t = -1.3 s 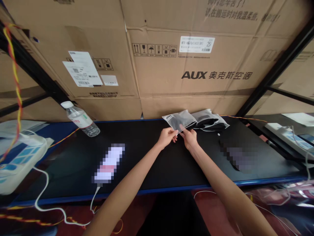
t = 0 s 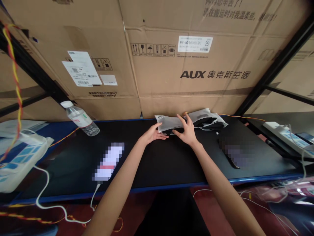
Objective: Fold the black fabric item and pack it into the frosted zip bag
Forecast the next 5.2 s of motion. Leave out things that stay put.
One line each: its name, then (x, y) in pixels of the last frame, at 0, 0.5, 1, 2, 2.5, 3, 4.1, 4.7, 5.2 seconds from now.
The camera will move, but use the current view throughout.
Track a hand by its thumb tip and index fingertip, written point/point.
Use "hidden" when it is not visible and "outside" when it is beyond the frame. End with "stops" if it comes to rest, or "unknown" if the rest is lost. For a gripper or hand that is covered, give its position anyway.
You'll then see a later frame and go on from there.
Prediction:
left hand: (163, 123)/(166, 126) (164, 132)/(161, 123) (165, 130)/(160, 129) (162, 131)/(158, 130) (163, 128)/(160, 130) (158, 128)/(160, 128) (162, 136)/(159, 130) (163, 135)/(161, 129) (163, 136)/(162, 128)
right hand: (173, 130)/(176, 119) (173, 132)/(174, 130) (173, 131)/(175, 129) (172, 133)/(175, 124) (172, 128)/(179, 130) (173, 131)/(180, 122) (163, 138)/(163, 141) (163, 137)/(162, 138) (164, 136)/(164, 138)

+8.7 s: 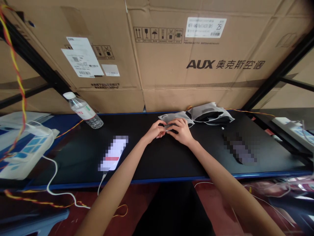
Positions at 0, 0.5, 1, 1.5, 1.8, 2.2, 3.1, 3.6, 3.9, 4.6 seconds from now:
frosted zip bag: (176, 119) (176, 119) (175, 119) (174, 121) (174, 121) (173, 122) (170, 123) (166, 120) (171, 127) (169, 131)
black fabric item: (177, 120) (177, 120) (176, 120) (176, 124) (176, 124) (175, 125) (171, 125) (167, 123) (173, 127) (170, 131)
left hand: (165, 131)/(166, 125) (166, 129)/(165, 122) (165, 128)/(165, 123) (168, 128)/(167, 124) (169, 129)/(168, 125) (165, 123)/(162, 121) (166, 125)/(160, 133) (162, 125)/(160, 121) (161, 119)/(166, 123) (162, 118)/(164, 124)
right hand: (167, 131)/(168, 130) (168, 130)/(168, 132) (170, 129)/(169, 131) (174, 129)/(176, 118) (175, 127)/(178, 117) (176, 127)/(177, 119) (177, 129)/(177, 123) (180, 125)/(180, 120) (185, 120)/(185, 117) (178, 122)/(178, 120)

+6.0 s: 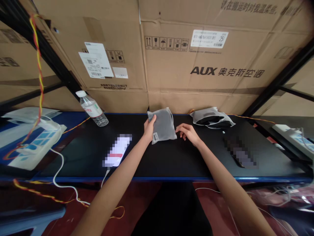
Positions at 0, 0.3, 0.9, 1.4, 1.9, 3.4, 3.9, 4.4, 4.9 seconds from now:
frosted zip bag: (163, 125) (169, 133) (174, 137) (175, 135) (171, 129) (166, 119) (168, 144) (176, 141) (175, 137)
black fabric item: (164, 125) (170, 132) (175, 136) (177, 134) (193, 118) (179, 131) stops
left hand: (157, 115)/(157, 118) (161, 117)/(163, 122) (164, 120)/(167, 124) (164, 119)/(163, 127) (155, 117)/(155, 126) (152, 114)/(156, 115) (163, 124)/(167, 124) (166, 123)/(167, 125) (166, 121)/(167, 124)
right hand: (177, 129)/(177, 130) (178, 126)/(179, 125) (176, 130)/(180, 125) (179, 125)/(182, 126) (204, 117)/(206, 119) (182, 125)/(181, 118) (179, 128)/(179, 125) (184, 124)/(184, 120) (186, 121)/(186, 118)

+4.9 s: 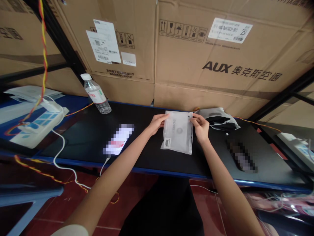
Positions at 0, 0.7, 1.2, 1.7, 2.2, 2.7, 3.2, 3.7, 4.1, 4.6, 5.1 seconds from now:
frosted zip bag: (178, 132) (190, 122) (184, 117) (180, 111) (154, 111) (150, 112) (149, 109) stops
frosted zip bag: (213, 115) (213, 115) (213, 115) (213, 115) (213, 115) (213, 115) (213, 115) (222, 113) (230, 110) (193, 125) (186, 124)
black fabric item: (215, 121) (215, 121) (215, 121) (215, 121) (215, 121) (215, 121) (215, 121) (223, 119) (236, 115) (195, 123) (188, 123)
left hand: (170, 115)/(170, 119) (174, 119)/(175, 126) (168, 113)/(167, 116) (167, 113)/(168, 115) (149, 114)/(136, 107) (159, 120)/(157, 116) (157, 117)/(154, 112) (161, 115)/(158, 112) (167, 115)/(168, 111) (172, 113)/(176, 119) (174, 115)/(174, 117)
right hand: (191, 118)/(191, 115) (212, 113)/(208, 120) (206, 113)/(205, 119) (197, 114)/(194, 119) (194, 115)/(189, 120) (194, 115)/(189, 120) (221, 115)/(222, 120) (217, 111)/(221, 117) (223, 110)/(224, 113) (200, 110)/(195, 112) (190, 114)/(188, 115)

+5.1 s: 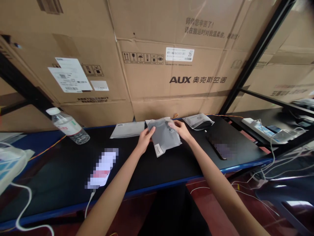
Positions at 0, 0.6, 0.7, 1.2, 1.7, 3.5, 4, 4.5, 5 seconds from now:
frosted zip bag: (164, 136) (166, 137) (166, 137) (146, 127) (130, 128) (132, 131) (129, 131) (127, 131) (127, 130)
black fabric item: (166, 134) (168, 134) (168, 134) (188, 118) (173, 127) (172, 129) stops
left hand: (156, 128)/(156, 130) (156, 128)/(157, 135) (156, 128)/(157, 135) (134, 124)/(137, 125) (126, 132)/(109, 132) (121, 127)/(126, 122) unknown
right hand: (169, 124)/(168, 124) (168, 130)/(168, 126) (171, 128)/(171, 124) (192, 115)/(189, 114) (176, 121)/(184, 118) (146, 135)/(138, 127) unknown

